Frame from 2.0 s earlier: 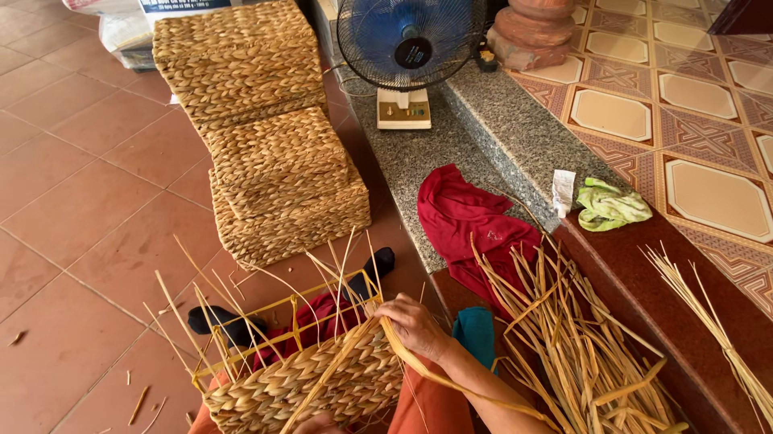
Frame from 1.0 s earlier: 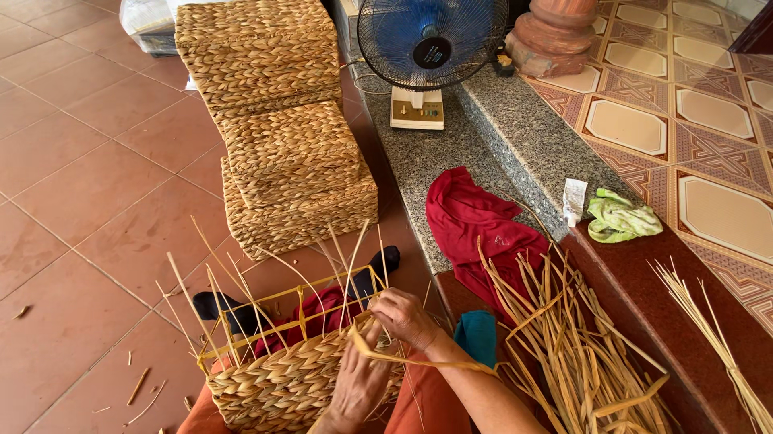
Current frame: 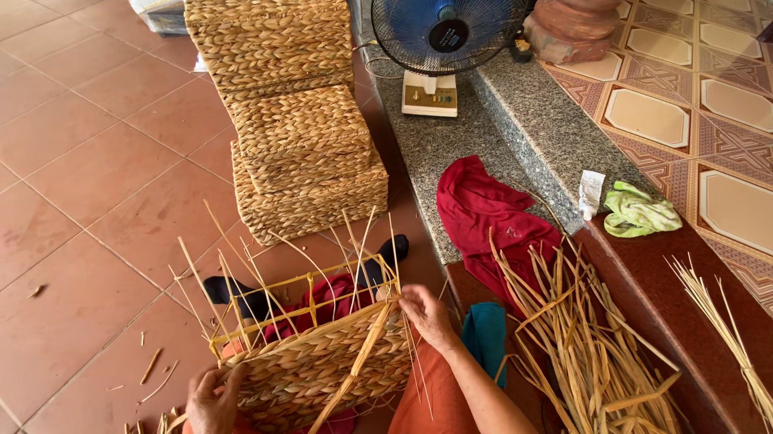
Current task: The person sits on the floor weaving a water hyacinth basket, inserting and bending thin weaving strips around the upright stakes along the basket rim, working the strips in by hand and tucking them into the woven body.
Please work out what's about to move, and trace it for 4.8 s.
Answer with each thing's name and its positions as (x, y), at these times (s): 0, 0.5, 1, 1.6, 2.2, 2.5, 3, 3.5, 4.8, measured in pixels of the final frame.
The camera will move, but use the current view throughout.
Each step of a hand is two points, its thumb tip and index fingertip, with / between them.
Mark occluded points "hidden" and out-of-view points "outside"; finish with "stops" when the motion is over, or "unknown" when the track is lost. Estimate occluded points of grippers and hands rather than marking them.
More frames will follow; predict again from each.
partly woven basket on yellow wire frame: (316, 350) (324, 346) (323, 335) (325, 343) stops
left hand: (244, 357)/(228, 360) (246, 337)/(243, 342) (250, 332)/(243, 334) (264, 383)/(261, 330) (375, 291)/(375, 285) (380, 290)/(376, 288) (381, 341)/(365, 303) (301, 330)/(299, 321) (359, 303)/(362, 295)
right hand: (397, 298)/(399, 288) (401, 286)/(398, 294) (397, 277)/(394, 287) (404, 299)/(385, 289) (392, 286)/(391, 279) (394, 286)/(391, 281) (384, 284)/(386, 283) (380, 284)/(384, 285) (381, 291)/(380, 284)

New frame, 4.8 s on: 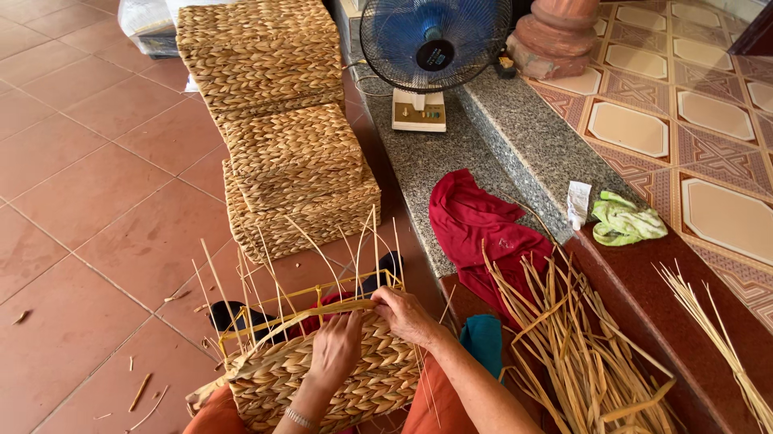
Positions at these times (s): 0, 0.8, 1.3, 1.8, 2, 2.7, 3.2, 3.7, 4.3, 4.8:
left hand: (355, 320)/(358, 311) (347, 347)/(366, 346) (310, 353)/(308, 344) (300, 364)/(289, 352) (296, 358)/(293, 349) (351, 307)/(349, 284) (338, 299)/(342, 305) (302, 355)/(314, 331) (284, 358)/(270, 363) (245, 347)/(225, 363)
right hand: (376, 307)/(376, 300) (364, 306)/(368, 305) (365, 303)/(370, 306) (361, 298)/(365, 300) (358, 304)/(353, 302) (370, 313)/(369, 305) (365, 311)/(366, 307) (358, 312)/(359, 317) (359, 315)/(361, 301) (396, 300)/(392, 304)

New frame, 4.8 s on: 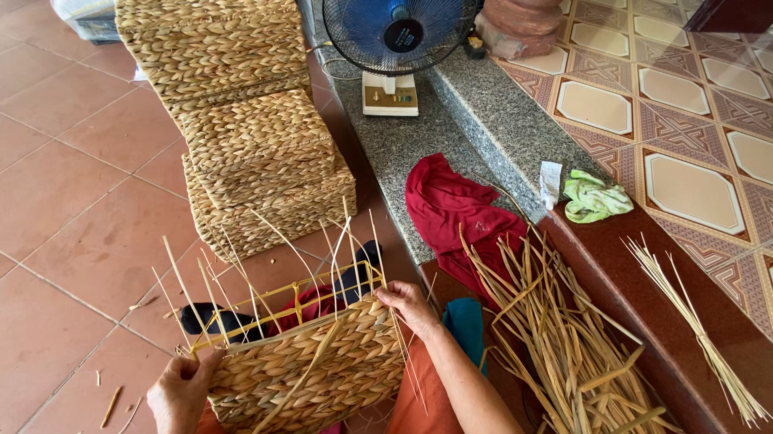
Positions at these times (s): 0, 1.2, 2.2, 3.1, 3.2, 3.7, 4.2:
partly woven basket on yellow wire frame: (302, 352) (308, 364) (307, 360) (313, 362) (312, 362) (320, 361) (328, 359)
left hand: (220, 351)/(200, 370) (220, 356)/(205, 370) (315, 325)/(312, 301) (280, 349)/(276, 326) (269, 356)/(270, 340) (230, 354)/(225, 352) (256, 328)/(258, 322)
right hand: (376, 291)/(372, 295) (337, 302)/(338, 298) (337, 312)/(335, 305) (329, 323)/(327, 319) (328, 314)/(330, 315) (322, 305)/(325, 304) (302, 293)/(304, 302)

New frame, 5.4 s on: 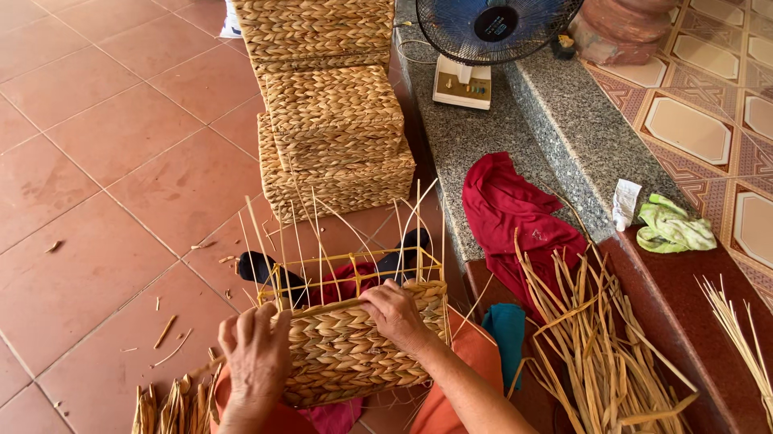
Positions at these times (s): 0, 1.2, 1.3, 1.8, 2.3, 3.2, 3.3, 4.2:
left hand: (274, 330)/(284, 319) (353, 293)/(349, 290) (354, 290)/(353, 286) (340, 289)/(337, 290) (303, 304)/(306, 307) (273, 335)/(274, 333) (254, 339)/(253, 338) (306, 363)/(312, 351)
right hand: (359, 306)/(361, 299) (362, 315)/(363, 289) (353, 306)/(362, 286) (371, 287)/(375, 289) (369, 287)/(374, 276) (365, 285)/(373, 284) (364, 290)/(368, 287) (346, 296)/(346, 293)

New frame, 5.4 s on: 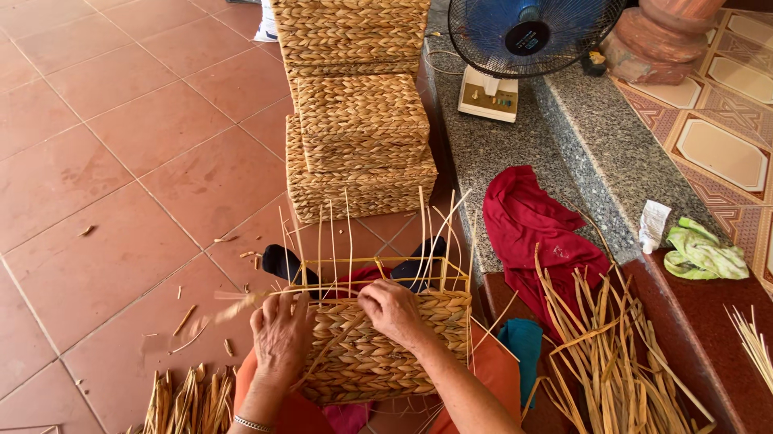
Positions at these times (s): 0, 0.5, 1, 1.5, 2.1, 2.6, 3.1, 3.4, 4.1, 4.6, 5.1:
partly woven basket on yellow wire frame: (379, 338) (403, 329) (417, 320) (412, 322) (388, 333) (385, 336) (383, 334) (382, 332) (383, 332) stops
dried water hyacinth strip: hidden hidden hidden (171, 433) (267, 363) (261, 339) (272, 336) (271, 335) (267, 336) (265, 342) (249, 331)
left hand: (312, 316)/(303, 297) (214, 342)/(207, 331) outside (178, 409)/(172, 400) (270, 374)/(264, 348) (336, 313)/(333, 306) (370, 311)/(364, 304) (366, 313)/(361, 300) (344, 313)/(349, 303) (332, 303)/(346, 306) (306, 317)/(309, 308)
right hand: (360, 296)/(362, 297) (391, 286)/(393, 285) (409, 295)/(409, 287) (407, 291)/(412, 276) (351, 336)/(347, 332) (378, 302)/(381, 286) (383, 316)/(385, 310) (373, 295)/(378, 291) (368, 305)/(365, 299) (361, 300)/(359, 295) (358, 299)/(360, 298)

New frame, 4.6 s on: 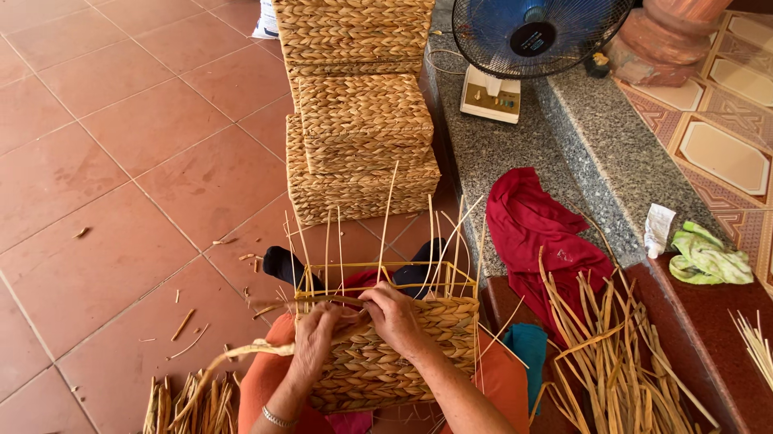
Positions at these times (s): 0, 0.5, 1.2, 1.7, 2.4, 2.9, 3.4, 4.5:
partly woven basket on yellow wire frame: (386, 340) (392, 340) (406, 339) (418, 327) (408, 333) (395, 336) (390, 338) (388, 341)
dried water hyacinth strip: (266, 348) (250, 336) (266, 340) (266, 335) (265, 336) (263, 341) hidden hidden
dried water hyacinth strip: hidden hidden hidden hidden (159, 431) (218, 411) (246, 337) (263, 326)
left hand: (335, 308)/(349, 311) (308, 322)/(311, 313) (179, 404)/(174, 404) outside (161, 429)/(167, 416) (285, 382)/(283, 361) (328, 311)/(330, 302) (317, 342)/(316, 331)
right hand: (364, 305)/(362, 299) (360, 303)/(362, 302) (374, 299)/(387, 288) (389, 296)/(398, 279) (379, 302)/(383, 296) (337, 363)/(337, 360) (363, 303)/(366, 296) (347, 295)/(347, 295)

